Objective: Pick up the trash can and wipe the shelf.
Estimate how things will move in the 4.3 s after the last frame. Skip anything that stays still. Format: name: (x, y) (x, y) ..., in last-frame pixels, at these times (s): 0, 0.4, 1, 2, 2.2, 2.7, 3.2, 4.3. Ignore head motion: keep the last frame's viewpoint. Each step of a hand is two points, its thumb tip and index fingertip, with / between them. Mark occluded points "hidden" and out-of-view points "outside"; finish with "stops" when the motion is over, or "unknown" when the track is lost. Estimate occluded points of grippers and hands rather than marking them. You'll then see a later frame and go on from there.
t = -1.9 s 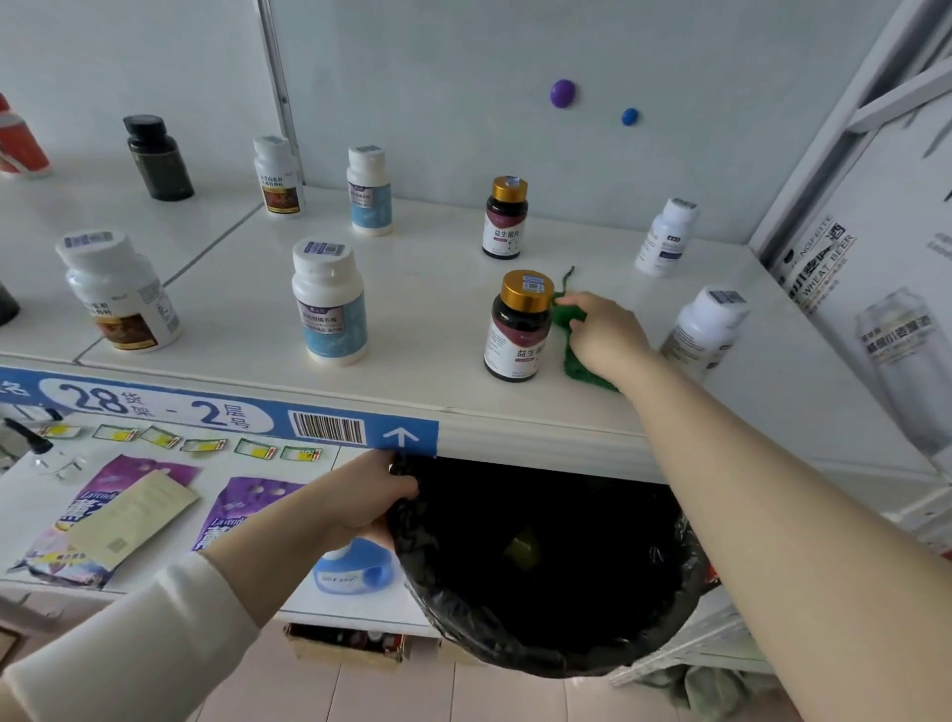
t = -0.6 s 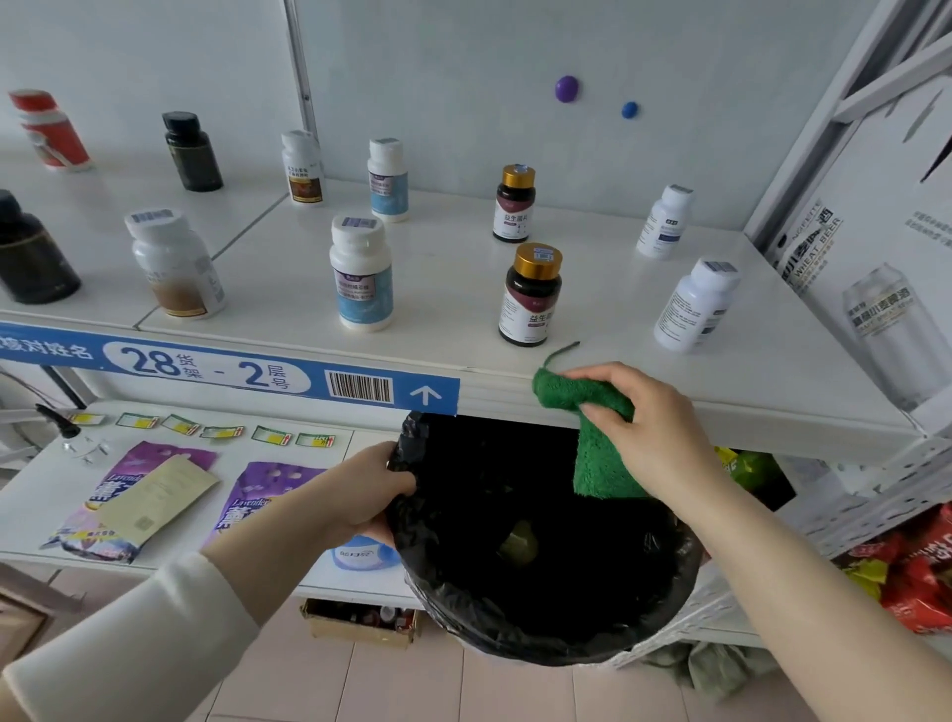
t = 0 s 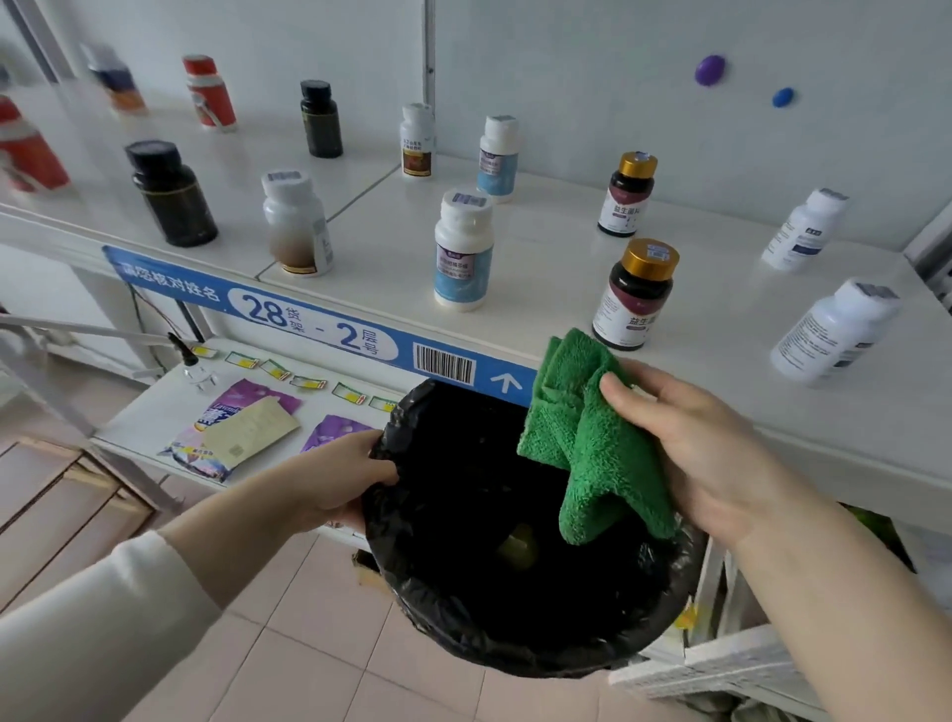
trash can with black liner: (528, 533) (471, 491) (468, 473) (449, 485) (449, 493) (447, 515) (466, 527) outside
green cloth: (595, 439) (531, 281) (552, 238) (530, 298) (516, 308) (503, 419) (487, 476) outside
left hand: (394, 481)/(422, 460) (349, 430)/(379, 412) (360, 410)/(392, 392) (361, 401)/(391, 387) (357, 409)/(389, 398) (350, 438)/(381, 428) (343, 484)/(369, 467) outside
right hand: (596, 381)/(570, 361) (557, 227)/(556, 218) (545, 200)/(559, 187) (529, 282)/(504, 254) (523, 314)/(503, 282) (509, 390)/(484, 351) (492, 444)/(471, 405) outside

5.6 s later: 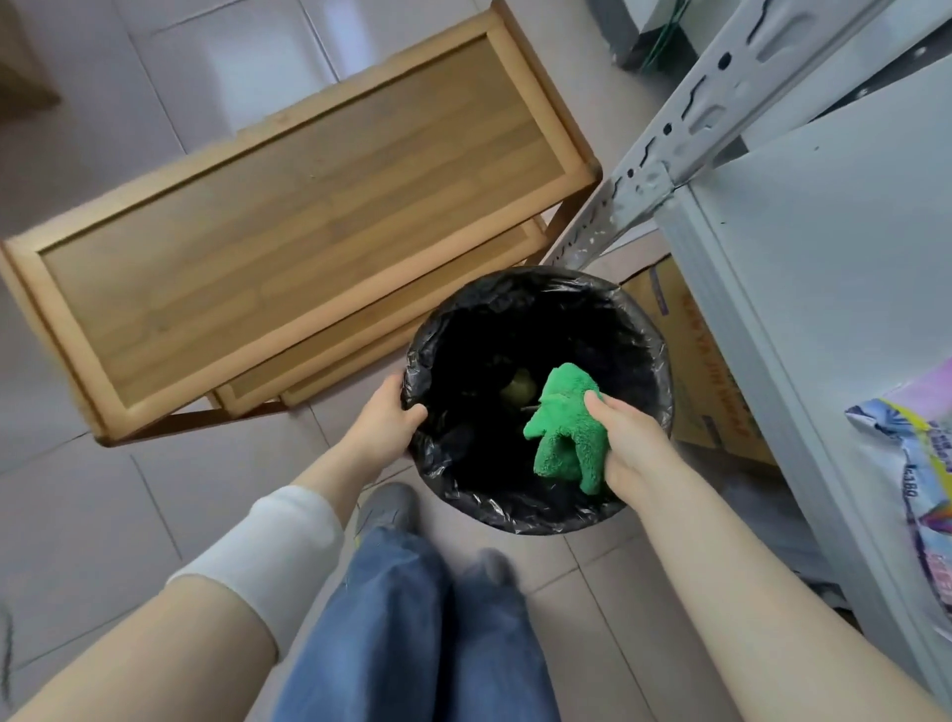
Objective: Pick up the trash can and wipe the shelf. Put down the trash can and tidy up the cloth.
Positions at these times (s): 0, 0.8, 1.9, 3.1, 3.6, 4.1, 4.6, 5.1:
trash can with black liner: (535, 399) (553, 384) hidden hidden hidden hidden hidden hidden
green cloth: (567, 427) (557, 388) hidden hidden hidden hidden hidden hidden
left hand: (417, 409)/(423, 373) (467, 391)/(448, 366) unknown
right hand: (583, 394)/(565, 389) (587, 347)/(535, 356) unknown

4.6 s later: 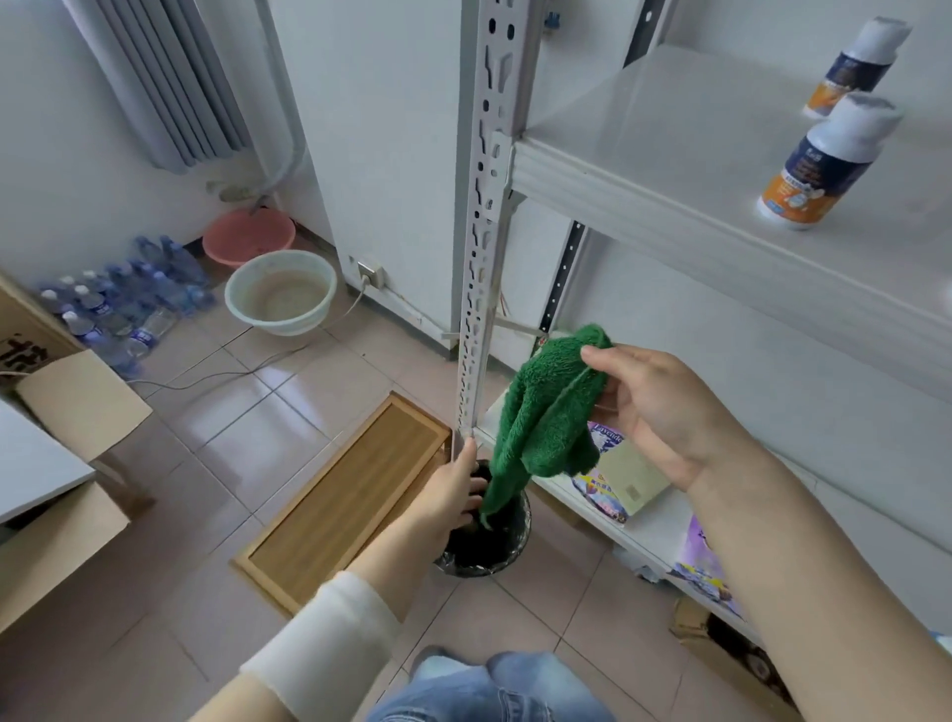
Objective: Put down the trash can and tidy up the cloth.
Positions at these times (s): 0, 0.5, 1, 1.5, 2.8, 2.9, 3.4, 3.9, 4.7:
green cloth: (544, 412) (564, 426) (568, 464) (583, 473) (587, 445) (582, 432) (564, 450) (632, 436) outside
left hand: (474, 437)/(489, 464) (521, 460)/(546, 480) (462, 417)/(464, 423) (483, 451)/(487, 466) (453, 395)/(451, 391) (455, 386)/(448, 383) (477, 357)/(455, 375) (603, 323)/(645, 344) outside
right hand: (573, 353)/(554, 360) (622, 380)/(601, 374) (685, 422)/(662, 431) (708, 408)/(688, 421) (744, 420)/(747, 404) (718, 427)/(716, 418) (677, 413)/(682, 439) (647, 382)/(660, 376) outside

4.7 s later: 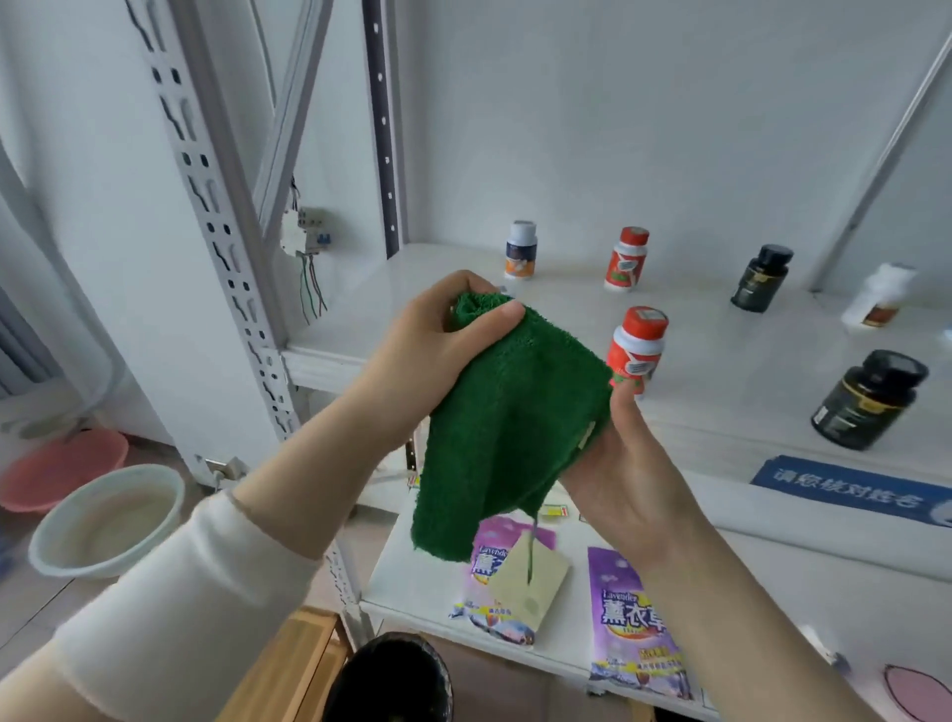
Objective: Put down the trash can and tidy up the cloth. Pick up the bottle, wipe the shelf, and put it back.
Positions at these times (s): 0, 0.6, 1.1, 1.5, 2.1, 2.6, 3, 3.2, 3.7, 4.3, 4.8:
green cloth: (503, 421) (579, 252) (553, 293) (545, 307) (514, 307) (447, 287) (419, 278) (434, 298) (546, 315) (549, 342) (546, 353)
white bottle with navy and orange label: (492, 325) (492, 325) (497, 321) (482, 304) (467, 306) (470, 303) (471, 301) (472, 306) stops
left hand: (519, 300)/(507, 316) (530, 165)/(522, 187) (529, 308)/(522, 296) (509, 293)/(500, 276) (496, 291)/(483, 276) (491, 302)/(483, 281) (490, 302)/(482, 275) (488, 306)/(483, 285) (491, 294)/(480, 275) stops
right hand: (605, 367)/(531, 349) (596, 197)/(568, 208) (550, 282)/(544, 278) (529, 329)/(511, 289) (489, 339)/(464, 296) (418, 289)/(415, 269) (397, 287)/(384, 268) (421, 321)/(395, 288) (500, 318)/(507, 299) (502, 325)/(527, 314) (498, 334)/(521, 309)

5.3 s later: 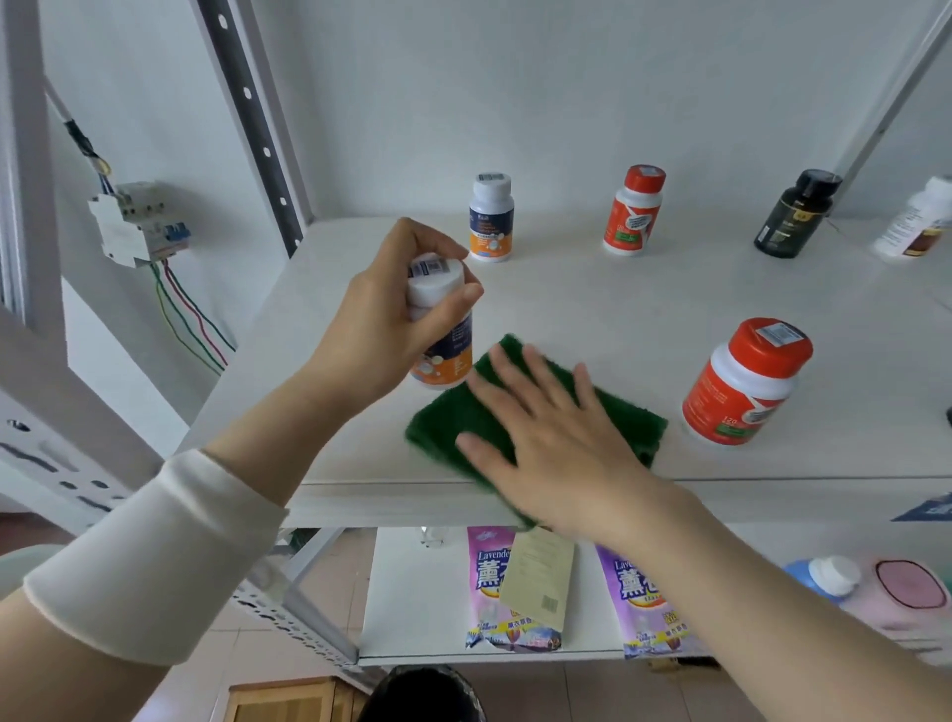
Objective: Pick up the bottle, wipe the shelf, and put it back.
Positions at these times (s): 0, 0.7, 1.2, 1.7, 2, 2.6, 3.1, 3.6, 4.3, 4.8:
green cloth: (528, 429) (552, 389) (400, 433) (347, 416) (562, 363) (435, 453) (570, 393) (581, 364) (500, 339) (345, 304)
white bottle with navy and orange label: (439, 320) (355, 302) (299, 260) (303, 253) (322, 265) (400, 292) (441, 320) (478, 324) (378, 309) (212, 260)
left hand: (478, 283)/(464, 255) (399, 254)/(381, 232) (341, 211)/(316, 188) (340, 206)/(313, 180) (360, 217)/(332, 196) (438, 243)/(412, 218) (479, 288)/(462, 262) (512, 299)/(501, 273) (407, 272)/(391, 249) (237, 214)/(207, 184)
right hand: (465, 424)/(471, 355) (481, 365)/(502, 316) (333, 433)/(334, 366) (267, 424)/(265, 364) (496, 336)/(515, 297) (368, 452)/(378, 381) (511, 356)/(533, 314) (505, 343)/(525, 285) (456, 363)/(417, 308) (274, 319)/(242, 287)

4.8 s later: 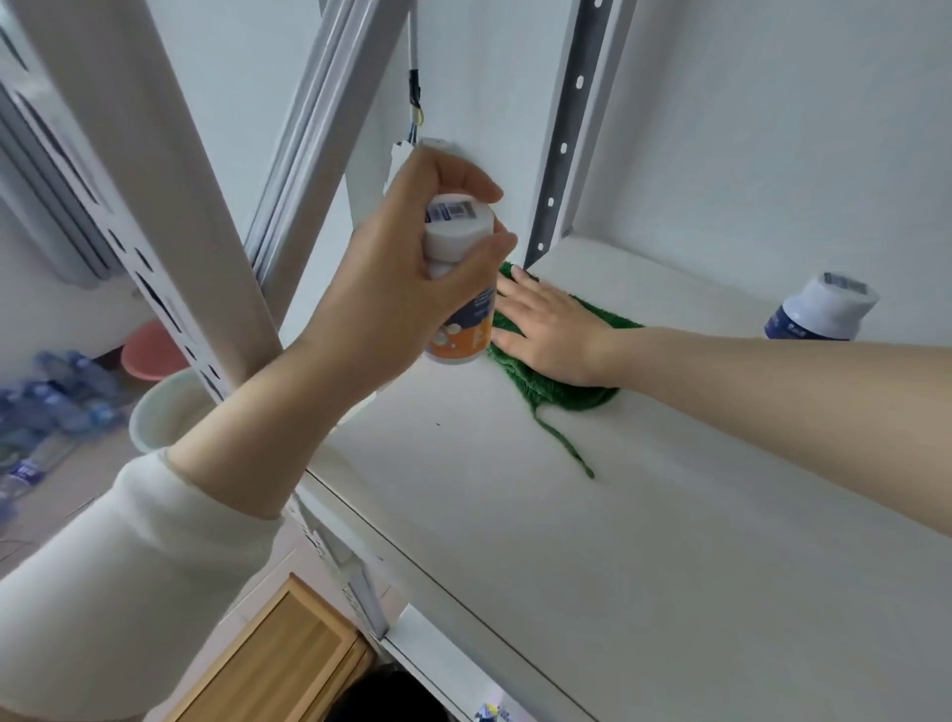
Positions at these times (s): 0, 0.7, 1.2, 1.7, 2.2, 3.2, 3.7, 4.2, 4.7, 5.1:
green cloth: (558, 345) (530, 623) outside outside outside outside outside outside outside outside
white bottle with navy and orange label: (458, 278) (492, 320) (629, 404) outside outside outside outside outside outside hidden
left hand: (511, 234)/(499, 190) (557, 259)/(547, 225) (712, 354)/(703, 307) outside unknown
right hand: (482, 329)/(469, 280) (459, 580)/(438, 577) outside/(872, 476) outside outside outside outside outside outside outside

